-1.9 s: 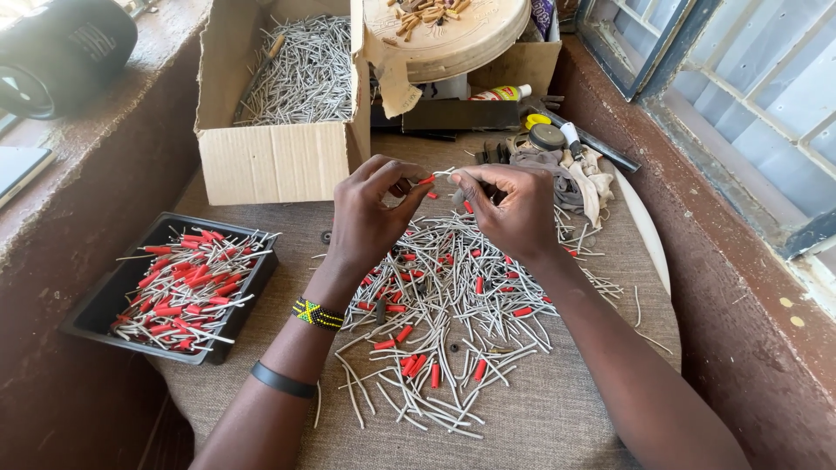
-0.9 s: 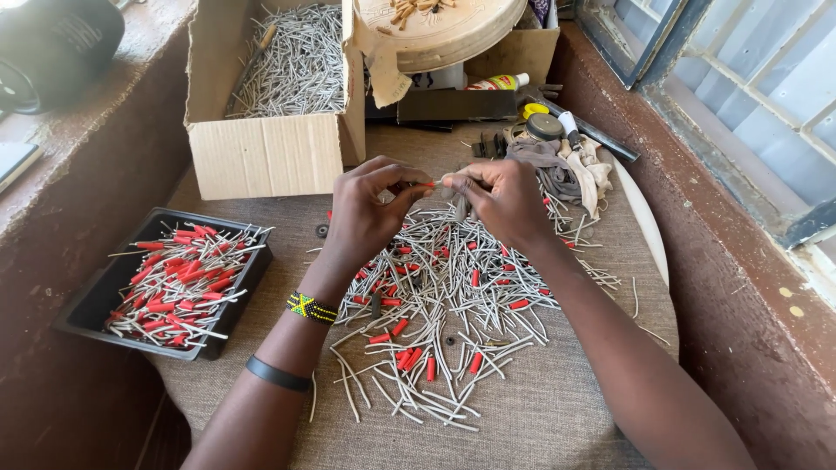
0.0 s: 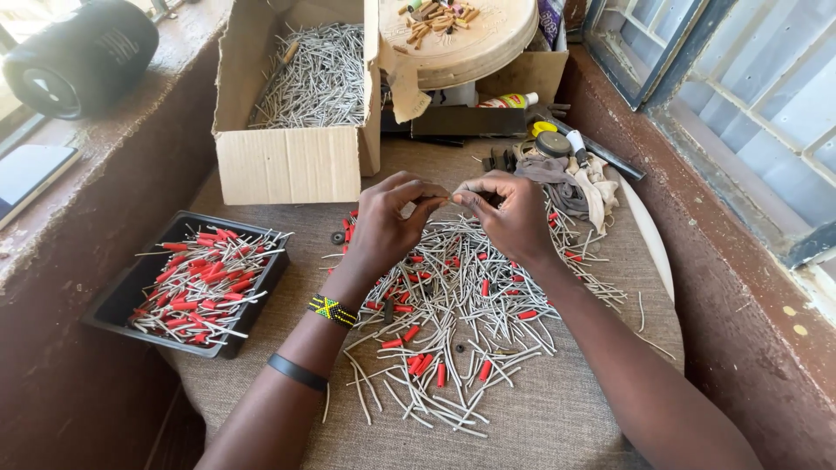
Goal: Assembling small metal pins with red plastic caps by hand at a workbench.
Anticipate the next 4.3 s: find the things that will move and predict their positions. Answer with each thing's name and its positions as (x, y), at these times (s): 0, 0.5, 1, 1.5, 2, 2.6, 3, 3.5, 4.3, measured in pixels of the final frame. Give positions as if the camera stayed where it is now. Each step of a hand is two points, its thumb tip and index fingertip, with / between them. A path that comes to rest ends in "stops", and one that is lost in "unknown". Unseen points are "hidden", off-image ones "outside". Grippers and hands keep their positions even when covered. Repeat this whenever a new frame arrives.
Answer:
red plastic cap: (443, 197) hidden hidden hidden (321, 206) (373, 218) (430, 197) (426, 195) (424, 203)
thin metal pin: hidden hidden hidden hidden hidden hidden (461, 184) (446, 188) (439, 202)
left hand: (444, 198)/(449, 193) (448, 196)/(440, 200) (441, 185)/(439, 186) (442, 188)/(439, 191) (334, 215)/(322, 201) (383, 226)/(374, 211) (439, 204)/(431, 191) (437, 206)/(423, 194) (433, 207)/(425, 199)
right hand: (456, 192)/(452, 191) (472, 188)/(462, 183) (461, 186)/(453, 188) (459, 191)/(455, 185) (461, 201)/(455, 199) (477, 248)/(468, 237) (478, 178)/(476, 163) (461, 190)/(465, 179) (442, 204)/(442, 188)

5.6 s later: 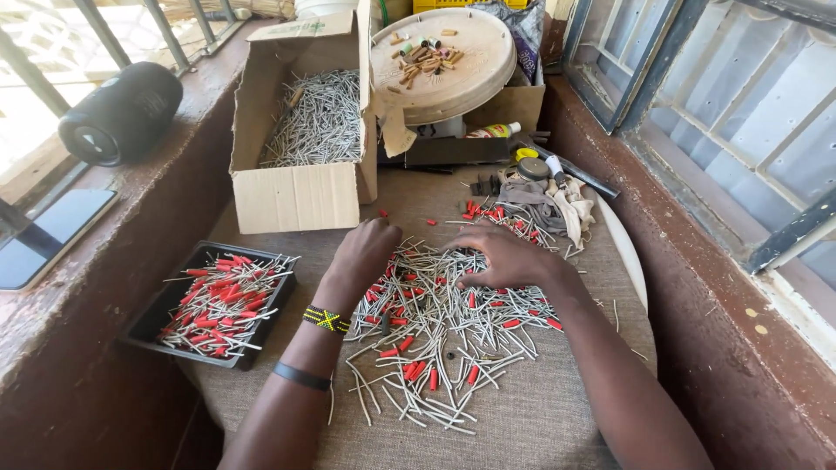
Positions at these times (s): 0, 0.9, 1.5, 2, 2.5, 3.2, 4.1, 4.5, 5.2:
thin metal pin: hidden hidden hidden hidden hidden hidden (433, 187) (436, 203) (438, 213)
left hand: (377, 249)/(391, 249) (402, 231)/(404, 226) (403, 210)/(402, 189) (405, 210)/(405, 192) (406, 209)/(405, 195) (413, 215)/(410, 206) (395, 204)/(393, 197) (399, 205)/(395, 199) (412, 210)/(407, 205)
right hand: (458, 289)/(448, 254) (421, 254)/(413, 249) (439, 213)/(440, 209) (440, 212)/(440, 208) (443, 210)/(443, 206) (432, 220)/(433, 201) (460, 197)/(456, 192) (454, 202)/(446, 196) (448, 207)/(442, 209)

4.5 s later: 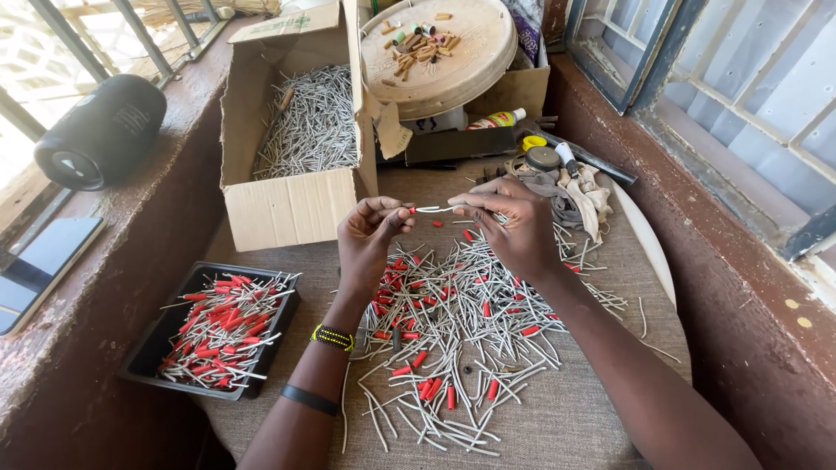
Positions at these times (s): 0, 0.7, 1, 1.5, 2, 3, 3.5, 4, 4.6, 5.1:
left hand: (405, 211)/(400, 205) (418, 216)/(413, 210) (419, 217)/(410, 209) (419, 209)/(402, 194) (197, 321)/(166, 312) (165, 338)/(142, 320) (145, 332)/(133, 317) (392, 267)/(414, 266) (405, 273)/(405, 270) (416, 263)/(409, 260)
right hand: (464, 206)/(454, 201) (457, 211)/(451, 214) (458, 212)/(451, 214) (452, 215)/(450, 184) (457, 210)/(451, 208) (449, 237)/(442, 236) (453, 243)/(447, 240) (443, 306)/(435, 281) (454, 253)/(443, 256) (451, 248)/(436, 228)

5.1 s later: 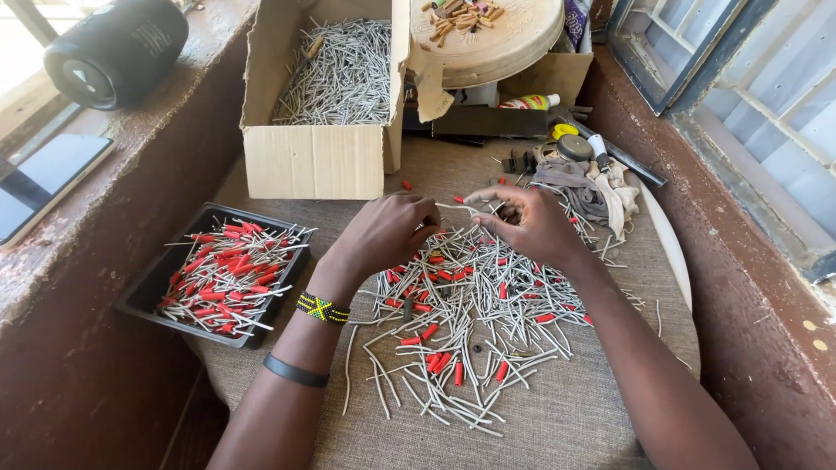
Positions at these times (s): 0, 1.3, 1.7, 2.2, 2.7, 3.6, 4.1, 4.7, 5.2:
thin metal pin: (455, 206) (480, 196) (481, 193) (480, 194) (471, 186) (473, 192) (474, 194) (477, 196) (470, 203)
long bent metal pin: hidden hidden hidden hidden hidden (510, 179) (521, 180) (527, 192) (511, 201)
left hand: (436, 234)/(428, 230) (455, 210)/(458, 197) (462, 211)/(465, 198) (463, 209)/(466, 198) (459, 202)/(454, 190) (456, 201)/(455, 189) (463, 206)/(458, 190) (464, 207)/(459, 193) (458, 210)/(458, 201)
right hand: (477, 222)/(464, 199) (493, 186)/(495, 175) (496, 186)/(501, 177) (487, 192)/(490, 185) (471, 206)/(476, 172) (498, 194)/(507, 183) (496, 192)/(504, 184) (498, 191)/(515, 190) (487, 198)/(503, 202)

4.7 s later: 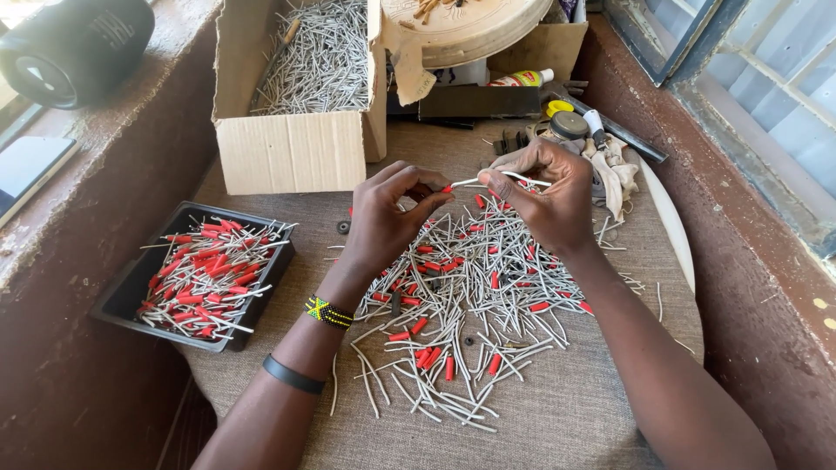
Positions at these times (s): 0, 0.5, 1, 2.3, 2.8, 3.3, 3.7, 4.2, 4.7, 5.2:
red plastic cap: (447, 189) (444, 191) hidden (447, 193) (464, 168) (463, 169) (463, 173) stops
thin metal pin: (462, 183) (456, 190) hidden (433, 190) (445, 159) (442, 159) (441, 163) stops
long bent metal pin: (515, 176) (498, 186) (492, 207) (503, 199) (519, 190) (522, 190) (524, 193) stops
left hand: (450, 195)/(443, 181) (444, 199)/(443, 189) (435, 191)/(434, 192) (453, 209)/(451, 177) (512, 240)/(456, 271) (535, 274)/(465, 307) (567, 335)/(501, 350) (540, 346)/(503, 342) (573, 348)/(487, 363) (577, 321)/(502, 361)
right hand: (484, 176)/(503, 175) (473, 184)/(490, 188) (464, 208)/(477, 237) (465, 202)/(460, 215) (483, 180)/(472, 188) (482, 187)/(470, 193) (480, 190)/(469, 196) stops

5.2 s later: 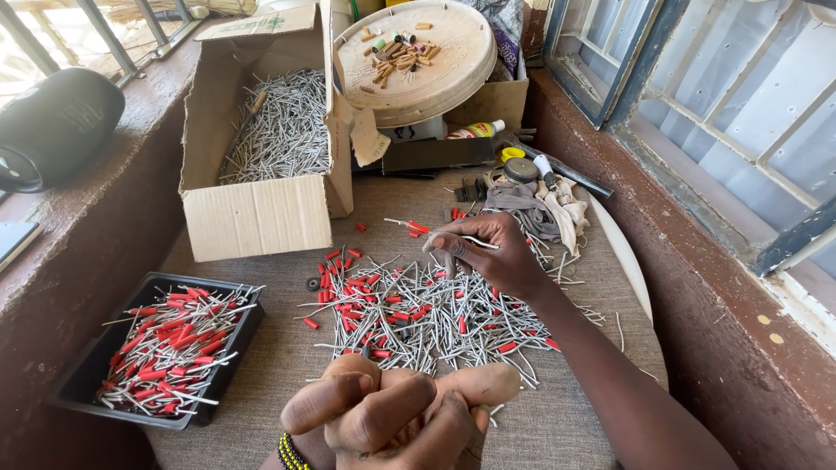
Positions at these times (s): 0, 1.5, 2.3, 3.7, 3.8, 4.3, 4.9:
red plastic cap: (417, 227) (408, 245) (405, 238) (409, 233) (412, 230) (408, 235) hidden
thin metal pin: (396, 221) hidden hidden (383, 233) (384, 231) (400, 212) (246, 263)
long bent metal pin: (477, 242) (459, 241) hidden hidden hidden hidden hidden
left hand: (521, 362)/(451, 409) (407, 248)/(407, 245) (403, 245)/(397, 242) (403, 239)/(388, 220) (397, 239)/(391, 225) (409, 238)/(400, 225) (212, 278)/(229, 272)
right hand: (434, 242)/(427, 247) (433, 245)/(422, 248) (432, 250)/(416, 244) (437, 236)/(422, 237) (442, 235)/(424, 235) (429, 241)/(413, 248) (445, 228)/(440, 239)

